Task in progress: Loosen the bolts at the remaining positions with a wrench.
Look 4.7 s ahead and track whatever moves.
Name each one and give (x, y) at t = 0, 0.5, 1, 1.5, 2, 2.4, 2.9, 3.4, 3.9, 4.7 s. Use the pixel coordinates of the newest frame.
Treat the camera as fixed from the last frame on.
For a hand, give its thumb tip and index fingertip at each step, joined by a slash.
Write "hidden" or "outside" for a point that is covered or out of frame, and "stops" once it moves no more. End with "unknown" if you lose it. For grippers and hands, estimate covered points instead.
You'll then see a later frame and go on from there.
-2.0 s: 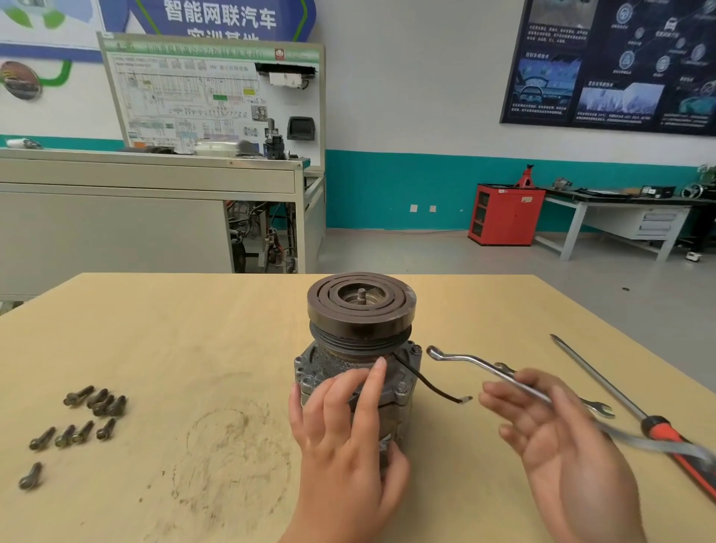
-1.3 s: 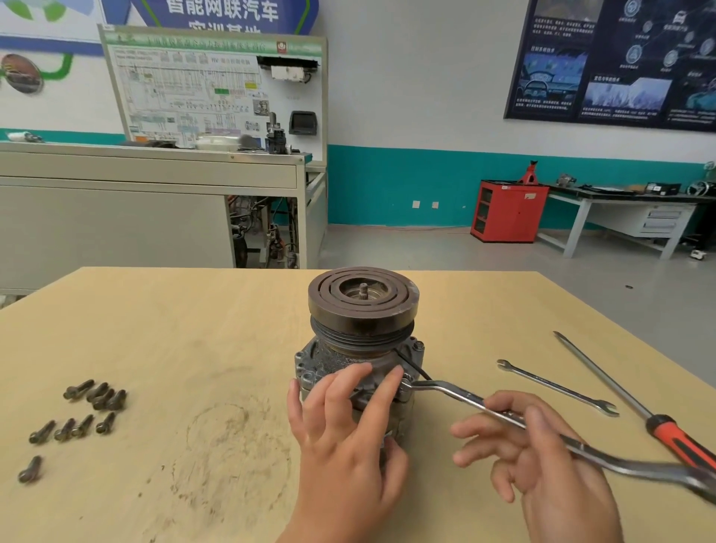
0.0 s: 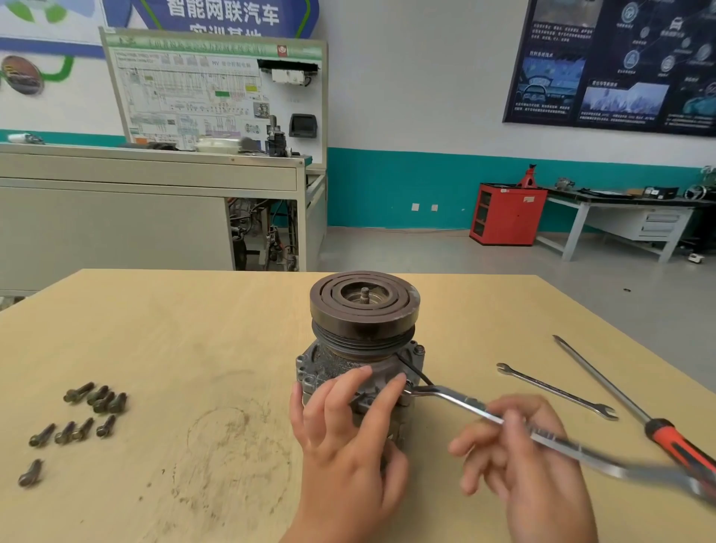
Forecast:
silver offset ring wrench: (548, 439) (563, 401) (539, 462) (465, 338) (524, 459) (525, 467) (555, 432) (533, 456) (495, 356) (499, 364)
left hand: (389, 442)/(401, 375) (393, 444)/(385, 364) (392, 442)/(387, 368) (386, 441)/(401, 380) (392, 444)/(387, 368) (392, 445)/(396, 374) (391, 443)/(380, 365) (393, 446)/(394, 369) (389, 446)/(396, 375) (389, 443)/(400, 380)
right hand: (494, 397)/(490, 416) (541, 383)/(510, 381) (475, 422)/(468, 416) (458, 325)/(449, 340) (525, 465)/(494, 439) (487, 426)/(458, 430) (534, 411)/(508, 403) (468, 437)/(447, 409) (486, 352)/(471, 349) (492, 362)/(475, 377)

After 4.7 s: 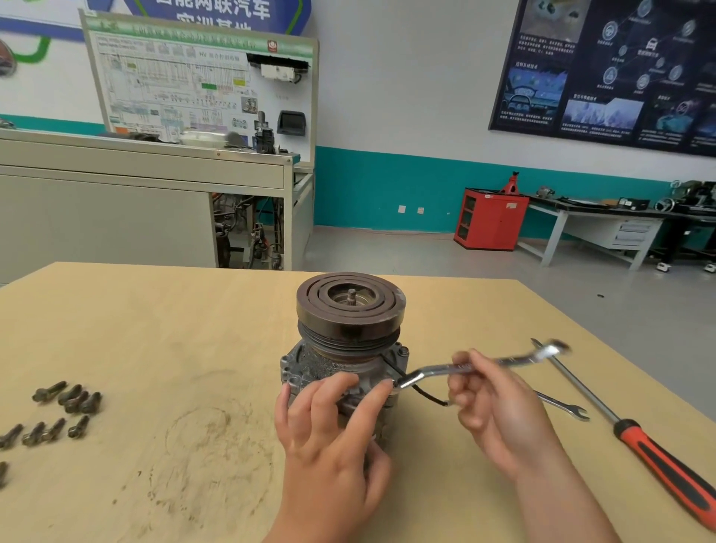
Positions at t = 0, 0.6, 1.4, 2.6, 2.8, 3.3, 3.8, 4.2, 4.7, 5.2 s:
silver offset ring wrench: (481, 366) (477, 463) (560, 380) (555, 397) (528, 457) (459, 345) (518, 453) (513, 442) (546, 405) (519, 448)
left hand: (372, 444)/(385, 381) (378, 446)/(368, 366) (376, 446)/(367, 364) (373, 447)/(373, 367) (375, 448)/(372, 371) (366, 447)/(393, 382) (380, 451)/(381, 376) (376, 445)/(386, 377) (379, 450)/(365, 365) (377, 449)/(373, 371)
right hand: (474, 365)/(458, 378) (458, 448)/(439, 413) (561, 358)/(538, 363) (536, 380)/(513, 380) (467, 418)/(462, 418) (468, 343)/(443, 351) (465, 447)/(456, 424) (459, 423)/(440, 410) (536, 384)/(509, 388) (477, 440)/(455, 419)

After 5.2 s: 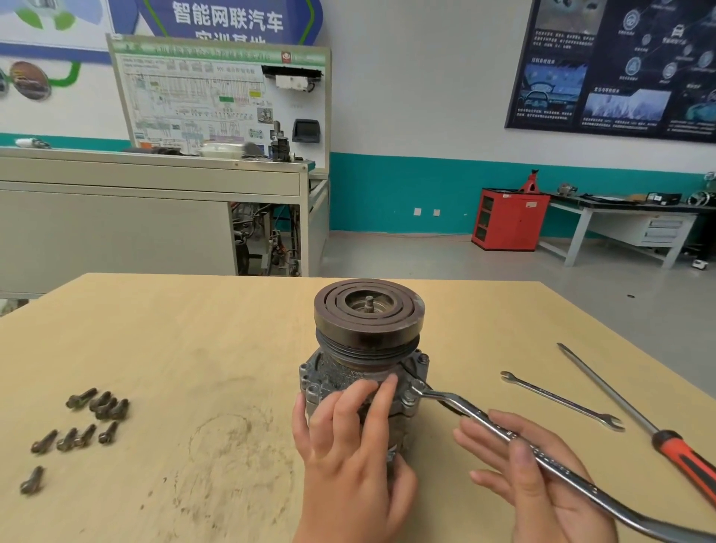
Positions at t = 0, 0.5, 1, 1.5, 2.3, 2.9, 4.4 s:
silver offset ring wrench: (548, 461) (477, 357) (557, 468) (502, 370) (492, 466) (515, 447) (497, 461)
left hand: (398, 460)/(392, 379) (391, 455)/(407, 387) (400, 458)/(390, 378) (386, 426)/(363, 370) (366, 413)/(364, 370) (365, 413)/(357, 372) (373, 412)/(369, 378)
right hand: (503, 452)/(479, 429) (484, 361)/(475, 374) (499, 410)/(484, 432) (485, 362)/(468, 375) (428, 440)/(412, 421) (477, 415)/(453, 417) (441, 398)/(409, 400)

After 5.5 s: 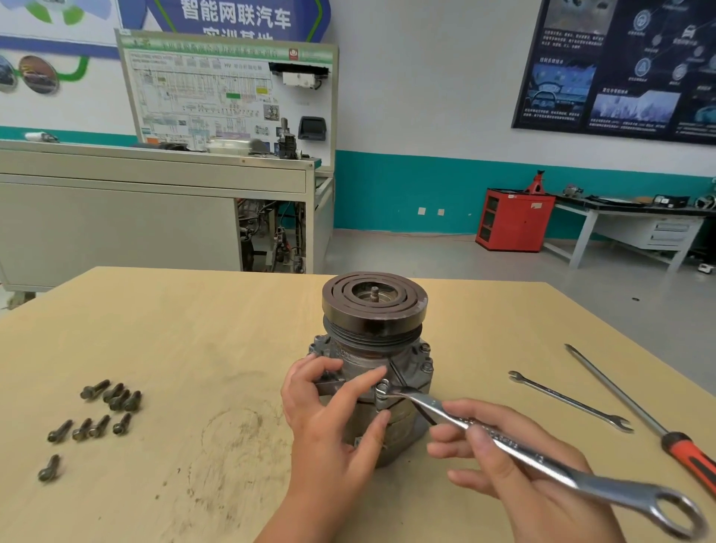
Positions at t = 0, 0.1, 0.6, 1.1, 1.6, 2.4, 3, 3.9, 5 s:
silver offset ring wrench: (526, 455) (527, 426) (485, 334) (517, 469) (463, 345) (495, 374) (524, 446) (514, 410) (506, 466)
right hand: (461, 426)/(441, 403) (479, 423)/(446, 396) (483, 321)/(476, 327) (498, 482)/(446, 431) (462, 328)/(444, 331) (478, 362)/(458, 369) (493, 460)/(463, 425) (488, 379)/(456, 393) (474, 436)/(442, 425)

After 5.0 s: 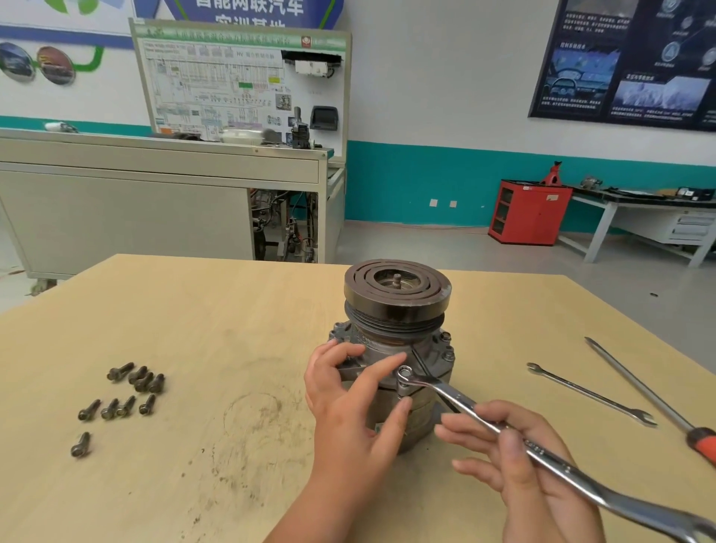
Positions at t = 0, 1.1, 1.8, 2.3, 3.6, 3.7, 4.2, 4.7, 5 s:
silver offset ring wrench: (537, 453) (551, 454) (466, 332) (547, 447) (570, 406) (570, 443) (557, 405) (554, 364) (542, 469)
left hand: (406, 392)/(404, 352) (408, 391)/(397, 354) (407, 391)/(400, 367) (408, 393)/(393, 349) (409, 394)/(394, 346) (409, 395)/(398, 350) (408, 393)/(409, 363) (406, 392)/(383, 334) (408, 394)/(400, 349)
right hand: (504, 423)/(469, 411) (496, 421)/(489, 416) (468, 309)/(452, 318) (537, 461)/(486, 421) (575, 393)/(549, 395) (539, 409)/(537, 420) (524, 368)/(503, 383) (560, 350)/(548, 361) (587, 506)/(516, 460)

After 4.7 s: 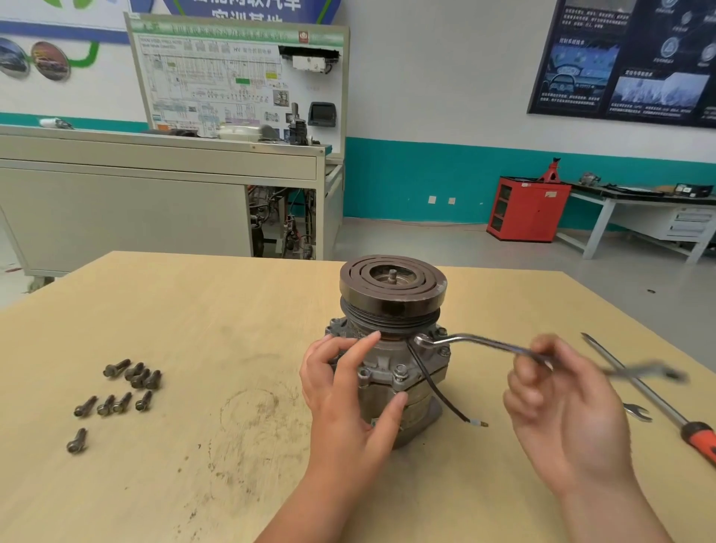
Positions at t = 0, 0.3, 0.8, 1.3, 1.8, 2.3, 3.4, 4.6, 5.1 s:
silver offset ring wrench: (548, 358) (533, 460) (496, 336) (547, 392) (530, 447) (455, 318) (453, 322) (493, 336) (555, 368)
left hand: (401, 386)/(378, 330) (403, 388)/(396, 344) (404, 388)/(399, 358) (402, 388)/(383, 338) (402, 386)/(391, 338) (405, 391)/(396, 359) (405, 388)/(400, 361) (403, 389)/(399, 356) (402, 389)/(383, 339)
right hand: (554, 344)/(542, 355) (576, 496)/(508, 453) (486, 332)/(468, 327) (544, 385)/(520, 378) (486, 430)/(477, 422) (457, 299)/(450, 310) (459, 302)/(450, 315) (497, 334)/(471, 345) (577, 354)/(547, 357)

